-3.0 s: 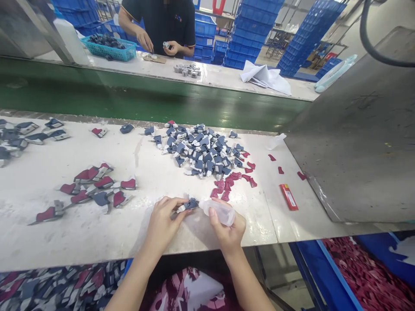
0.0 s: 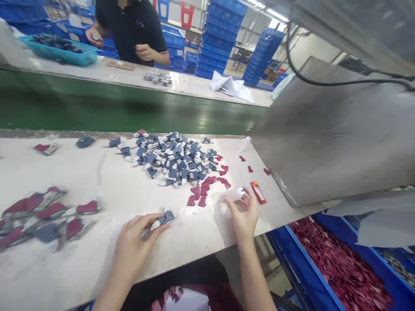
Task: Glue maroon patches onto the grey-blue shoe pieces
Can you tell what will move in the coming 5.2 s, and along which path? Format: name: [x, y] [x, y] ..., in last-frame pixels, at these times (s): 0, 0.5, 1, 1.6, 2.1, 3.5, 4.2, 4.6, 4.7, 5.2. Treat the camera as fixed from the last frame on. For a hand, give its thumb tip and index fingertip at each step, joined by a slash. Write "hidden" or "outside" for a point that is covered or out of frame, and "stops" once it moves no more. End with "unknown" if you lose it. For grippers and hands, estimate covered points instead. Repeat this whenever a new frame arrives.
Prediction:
grey-blue shoe piece: [163, 219] [168, 217] [172, 216] [174, 219] [178, 221] [180, 225] [177, 236] [171, 234] [144, 223] [82, 211]
maroon patch: hidden hidden [187, 214] [176, 223] [179, 225] [180, 229] [177, 234] [171, 235] [145, 223] [82, 211]
right hand: [228, 197]/[245, 190] [197, 202]/[206, 193] [187, 215]/[188, 204] [179, 221]/[180, 212] [181, 222]/[182, 210] [182, 225]/[178, 220] [183, 236]/[177, 239] [177, 251]/[176, 239] [196, 231]/[195, 222] [219, 203]/[224, 190]

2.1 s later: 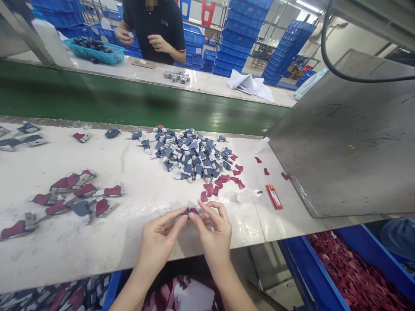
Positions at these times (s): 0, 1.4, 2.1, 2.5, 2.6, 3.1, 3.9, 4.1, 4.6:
grey-blue shoe piece: [191, 213] [193, 217] [190, 226] [184, 224] [159, 210] [108, 193] stops
translucent glue bottle: [246, 196] [246, 196] [246, 196] [246, 196] [246, 196] [246, 196] [235, 231] [212, 225] [203, 218]
maroon patch: [192, 216] [193, 220] [191, 224] [184, 225] [161, 210] [108, 193] stops
left hand: [188, 218]/[188, 210] [187, 227]/[194, 213] [192, 228]/[196, 221] [179, 220]/[180, 217] [156, 209]/[155, 207] [182, 179]/[186, 168] [187, 216]/[182, 209] [177, 214]/[172, 200] [177, 214]/[165, 196]
right hand: [194, 214]/[196, 202] [196, 216]/[191, 211] [196, 227]/[190, 229] [190, 240]/[190, 228] [208, 224]/[208, 215] [231, 201]/[237, 189] [223, 228]/[227, 211] [200, 224]/[204, 210] [191, 216]/[193, 207]

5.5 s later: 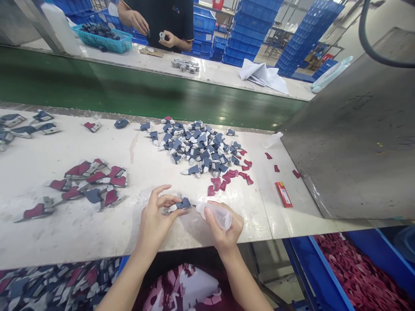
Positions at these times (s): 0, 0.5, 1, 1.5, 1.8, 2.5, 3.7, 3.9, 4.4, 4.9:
grey-blue shoe piece: [182, 204] [181, 206] [180, 205] [182, 206] [182, 205] [184, 203] [186, 205] [187, 206] [189, 207] [193, 213]
translucent glue bottle: [216, 214] [208, 215] [205, 216] [215, 213] [227, 209] [249, 193] stops
maroon patch: [211, 190] [211, 190] [211, 190] [211, 190] [211, 190] [211, 190] [186, 208] [187, 209] [193, 211] [198, 217]
left hand: [185, 207]/[170, 188] [185, 207]/[173, 187] [184, 206]/[173, 187] [186, 208]/[173, 187] [187, 207]/[174, 188] [182, 206]/[180, 204] [184, 210]/[184, 199] [188, 212]/[186, 200] [189, 211]/[187, 202] [194, 217]/[190, 205]
right hand: [207, 210]/[207, 205] [197, 211]/[198, 205] [196, 212]/[195, 206] [207, 208]/[205, 208] [220, 205]/[220, 200] [242, 200]/[264, 194] [193, 205]/[193, 204] [194, 208]/[193, 206] [200, 211]/[198, 200] [203, 214]/[197, 205]

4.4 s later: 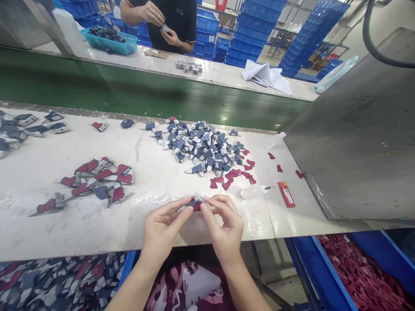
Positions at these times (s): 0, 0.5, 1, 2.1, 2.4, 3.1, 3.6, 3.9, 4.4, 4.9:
grey-blue shoe piece: [194, 203] [198, 209] [202, 206] [197, 218] [197, 217] [189, 207] [145, 177] stops
grey-blue shoe piece: [196, 168] [196, 168] [196, 168] [196, 168] [196, 168] [196, 168] [196, 168] [196, 168] [192, 198] [192, 198]
translucent glue bottle: [252, 192] [252, 192] [252, 192] [252, 192] [252, 192] [252, 192] [252, 192] [252, 192] [239, 216] [221, 207]
maroon patch: [197, 207] [203, 214] hidden [198, 214] [198, 215] [190, 208] [144, 177] stops
left hand: [193, 207]/[192, 199] [199, 213]/[194, 202] [197, 221]/[199, 207] [200, 217]/[203, 213] [197, 217]/[197, 210] [194, 212]/[191, 202] [139, 184]/[139, 178] [190, 177]/[191, 166] [188, 192]/[191, 193] [189, 200]/[192, 197]
right hand: [204, 208]/[202, 197] [207, 211]/[201, 202] [205, 207]/[199, 204] [208, 217]/[197, 216] [205, 217]/[195, 221] [198, 214]/[195, 200] [242, 205]/[245, 195] [237, 196]/[246, 184] [228, 209]/[233, 195] [213, 203]/[214, 196]

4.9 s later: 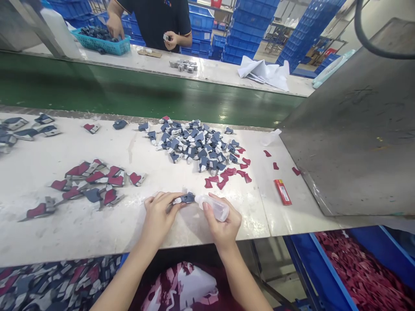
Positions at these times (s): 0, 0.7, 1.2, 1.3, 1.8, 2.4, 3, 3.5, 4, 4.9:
translucent glue bottle: [214, 207] [216, 208] [220, 213] [213, 211] [208, 209] [211, 210] [222, 215] [263, 190] [254, 190] [254, 190]
maroon patch: [208, 183] [208, 183] [208, 183] [208, 183] [208, 183] [208, 183] [208, 183] [208, 183] [208, 183] [195, 200]
right hand: [206, 204]/[208, 196] [211, 203]/[210, 197] [213, 208]/[212, 201] [208, 207]/[207, 201] [202, 205]/[203, 198] [206, 206]/[203, 203] [217, 209]/[218, 203] [254, 191]/[269, 192] [220, 195]/[223, 185] [202, 194]/[197, 194]

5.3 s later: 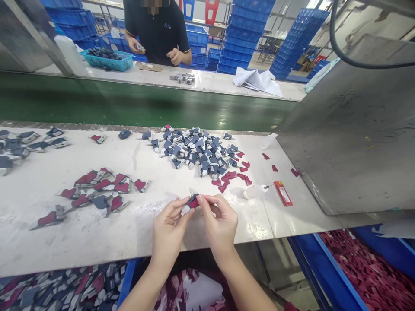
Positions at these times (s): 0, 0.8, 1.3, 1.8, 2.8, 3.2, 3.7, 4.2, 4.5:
grey-blue shoe piece: [192, 202] [196, 207] [198, 214] [200, 213] [203, 224] [203, 225] [199, 224] [198, 221] [159, 203]
maroon patch: [193, 203] [197, 211] [203, 218] [203, 219] [200, 220] [200, 221] [203, 223] [202, 224] [162, 204]
left hand: [194, 208]/[190, 201] [195, 212]/[193, 206] [196, 218]/[194, 207] [197, 222]/[199, 210] [196, 218]/[200, 216] [198, 218]/[204, 216] [203, 222]/[203, 215] [198, 218]/[197, 212] [160, 204]/[159, 203]
right hand: [201, 199]/[198, 200] [205, 206]/[203, 205] [205, 214]/[201, 207] [205, 215]/[202, 207] [203, 225]/[198, 217] [201, 226]/[203, 220] [205, 228]/[203, 236] [207, 227]/[212, 226] [253, 206]/[263, 202]

